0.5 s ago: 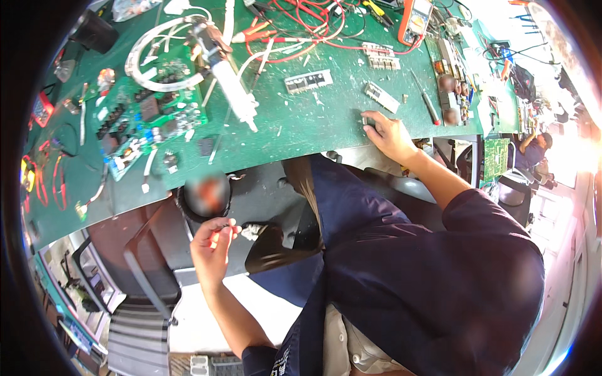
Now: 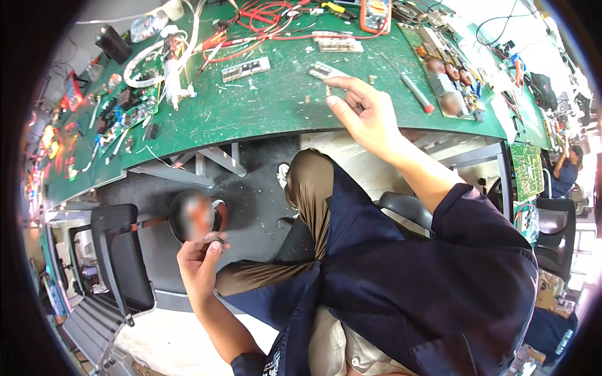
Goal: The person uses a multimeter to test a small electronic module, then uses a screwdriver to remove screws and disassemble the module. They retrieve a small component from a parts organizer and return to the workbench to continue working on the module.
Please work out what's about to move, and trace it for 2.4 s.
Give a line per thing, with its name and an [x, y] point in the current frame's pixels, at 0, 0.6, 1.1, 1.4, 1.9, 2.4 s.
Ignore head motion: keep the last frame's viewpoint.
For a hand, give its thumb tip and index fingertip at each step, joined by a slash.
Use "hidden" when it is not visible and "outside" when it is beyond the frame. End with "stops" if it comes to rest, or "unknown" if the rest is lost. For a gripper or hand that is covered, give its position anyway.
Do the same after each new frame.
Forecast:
black three-legged transistor: [216, 242] [456, 197] [352, 41] [365, 6] [356, 16] [350, 22]
small pale rectangular circuit piece: [328, 91] [476, 170] [377, 40] [378, 12] [367, 17] [361, 23]
left hand: [216, 242]/[214, 233] [453, 212]/[451, 186] [351, 43]/[352, 35] [363, 11]/[365, 4] [352, 21]/[356, 12] [346, 27]/[350, 17]
right hand: [331, 100]/[327, 82] [477, 183]/[468, 158] [379, 46]/[372, 35] [381, 16]/[371, 9] [368, 19]/[361, 13] [362, 27]/[357, 19]

